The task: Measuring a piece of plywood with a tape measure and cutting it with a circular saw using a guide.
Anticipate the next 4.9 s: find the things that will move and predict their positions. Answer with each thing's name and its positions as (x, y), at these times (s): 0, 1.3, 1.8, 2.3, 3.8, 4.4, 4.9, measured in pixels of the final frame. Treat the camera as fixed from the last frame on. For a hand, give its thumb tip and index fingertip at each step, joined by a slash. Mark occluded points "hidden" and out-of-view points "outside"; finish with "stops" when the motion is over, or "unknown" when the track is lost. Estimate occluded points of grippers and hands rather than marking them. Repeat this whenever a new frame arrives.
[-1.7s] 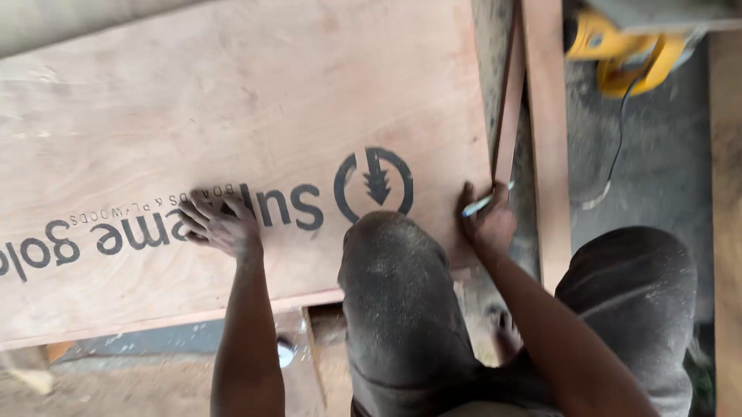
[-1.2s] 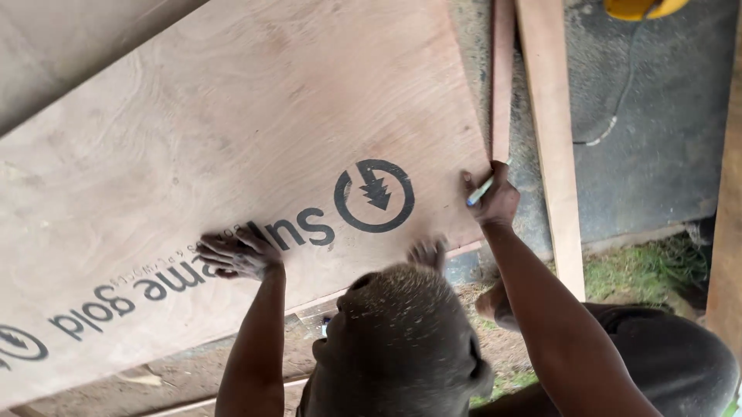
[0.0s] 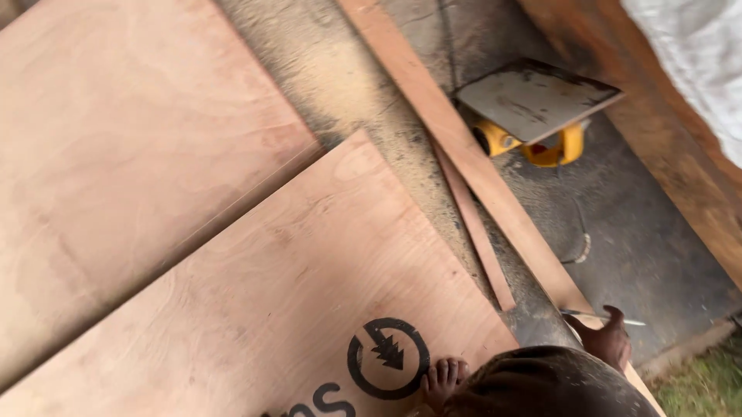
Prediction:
pale green pencil: (603, 317) hidden hidden (576, 403) (620, 393) (612, 388) (603, 386)
long wooden guide strip: (464, 151) (437, 166) (387, 209) (403, 225) (452, 252) (447, 248) (443, 241)
left hand: (450, 379)/(442, 378) (438, 141)/(424, 140) (404, 178)/(342, 145) (408, 173)/(338, 137) (403, 155)/(348, 121) stops

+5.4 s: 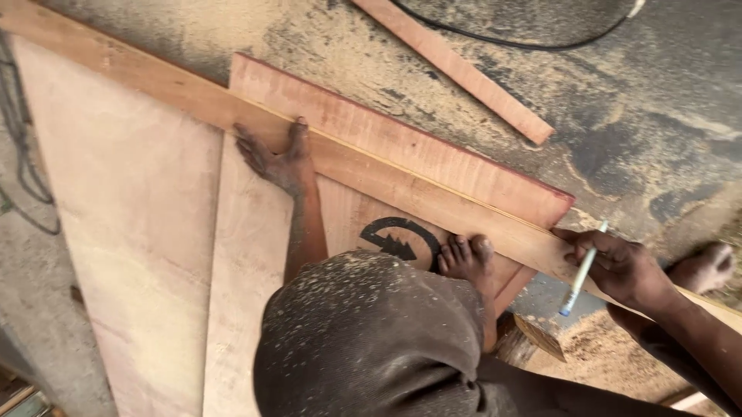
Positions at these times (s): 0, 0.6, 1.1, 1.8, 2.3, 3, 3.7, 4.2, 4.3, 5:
pale green pencil: (583, 269) (577, 285) (576, 288) (663, 122) stops
long wooden guide strip: (380, 181) (379, 181) (379, 182) (377, 214) (369, 217) (412, 229) (420, 237) (411, 234) (395, 238) (420, 192)
yellow circular saw: outside outside outside outside outside (639, 225) (661, 295) outside outside (668, 225)
left hand: (309, 121)/(239, 122) (308, 119)/(235, 120) (313, 121)/(240, 121) (344, 191)/(261, 136) (349, 199)/(268, 149) (356, 193)/(277, 145) (353, 195)/(282, 142) (334, 203)/(270, 171) (328, 213)/(266, 190) (351, 148)/(275, 99)
right hand: (581, 267)/(575, 256) (574, 280)/(569, 267) (578, 286)/(573, 278) (603, 178)/(604, 163) outside outside outside/(727, 371) outside outside (717, 328)/(707, 304)

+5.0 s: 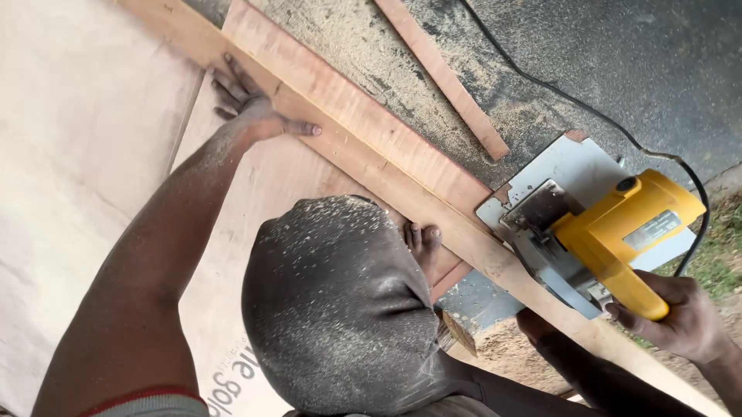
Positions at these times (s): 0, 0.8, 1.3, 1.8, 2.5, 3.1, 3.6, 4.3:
long wooden guide strip: (383, 176) (368, 164) (363, 162) (360, 155) (357, 146) (363, 146) (363, 139) (359, 144)
yellow circular saw: (597, 229) (561, 209) (544, 200) (529, 170) (505, 140) (489, 121) (466, 95) (433, 70)
left hand: (313, 127)/(228, 63) (314, 129)/(228, 60) (315, 130)/(227, 60) (319, 128)/(232, 61) (321, 119)/(232, 52) (327, 116)/(236, 48) (331, 110)/(237, 39) (338, 119)/(263, 41)
right hand: (619, 314)/(616, 294) (574, 288)/(572, 267) (556, 276)/(554, 254) (539, 252)/(537, 239) (505, 225)/(504, 208) (484, 203)/(483, 184) (454, 177)/(453, 154) (412, 147)/(420, 123)

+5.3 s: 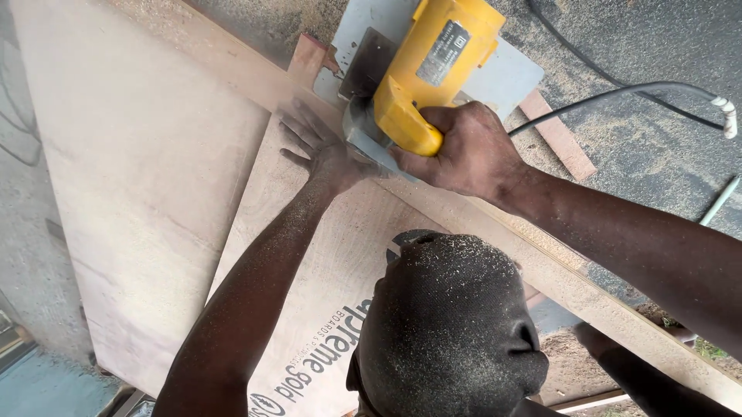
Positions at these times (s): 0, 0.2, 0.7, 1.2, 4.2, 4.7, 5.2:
long wooden guide strip: (431, 199) (432, 198) (433, 199) (434, 190) (419, 99) stops
yellow circular saw: (423, 72) (405, 63) (356, 28) outside outside stops
left hand: (387, 173)/(309, 106) (392, 173)/(322, 103) (391, 173)/(316, 105) (392, 171)/(304, 111) (446, 177)/(426, 163) (468, 192)/(448, 188) (500, 221)/(484, 208)
right hand: (401, 157)/(412, 130) (380, 143)/(395, 118) (323, 104)/(343, 79) (277, 78)/(301, 49) unknown

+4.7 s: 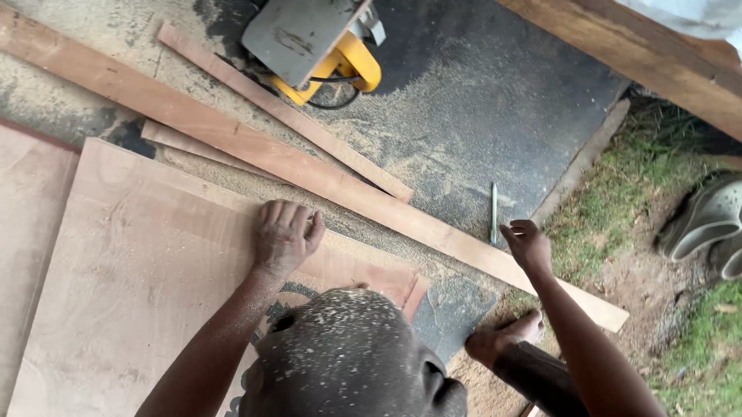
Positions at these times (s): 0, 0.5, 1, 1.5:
left hand: (320, 214)/(305, 215) (352, 235)/(340, 230) (328, 263)/(320, 251) (283, 321)/(185, 337)
right hand: (504, 228)/(513, 225) (513, 192)/(518, 186) (520, 262)/(514, 243) (510, 232)/(498, 206)

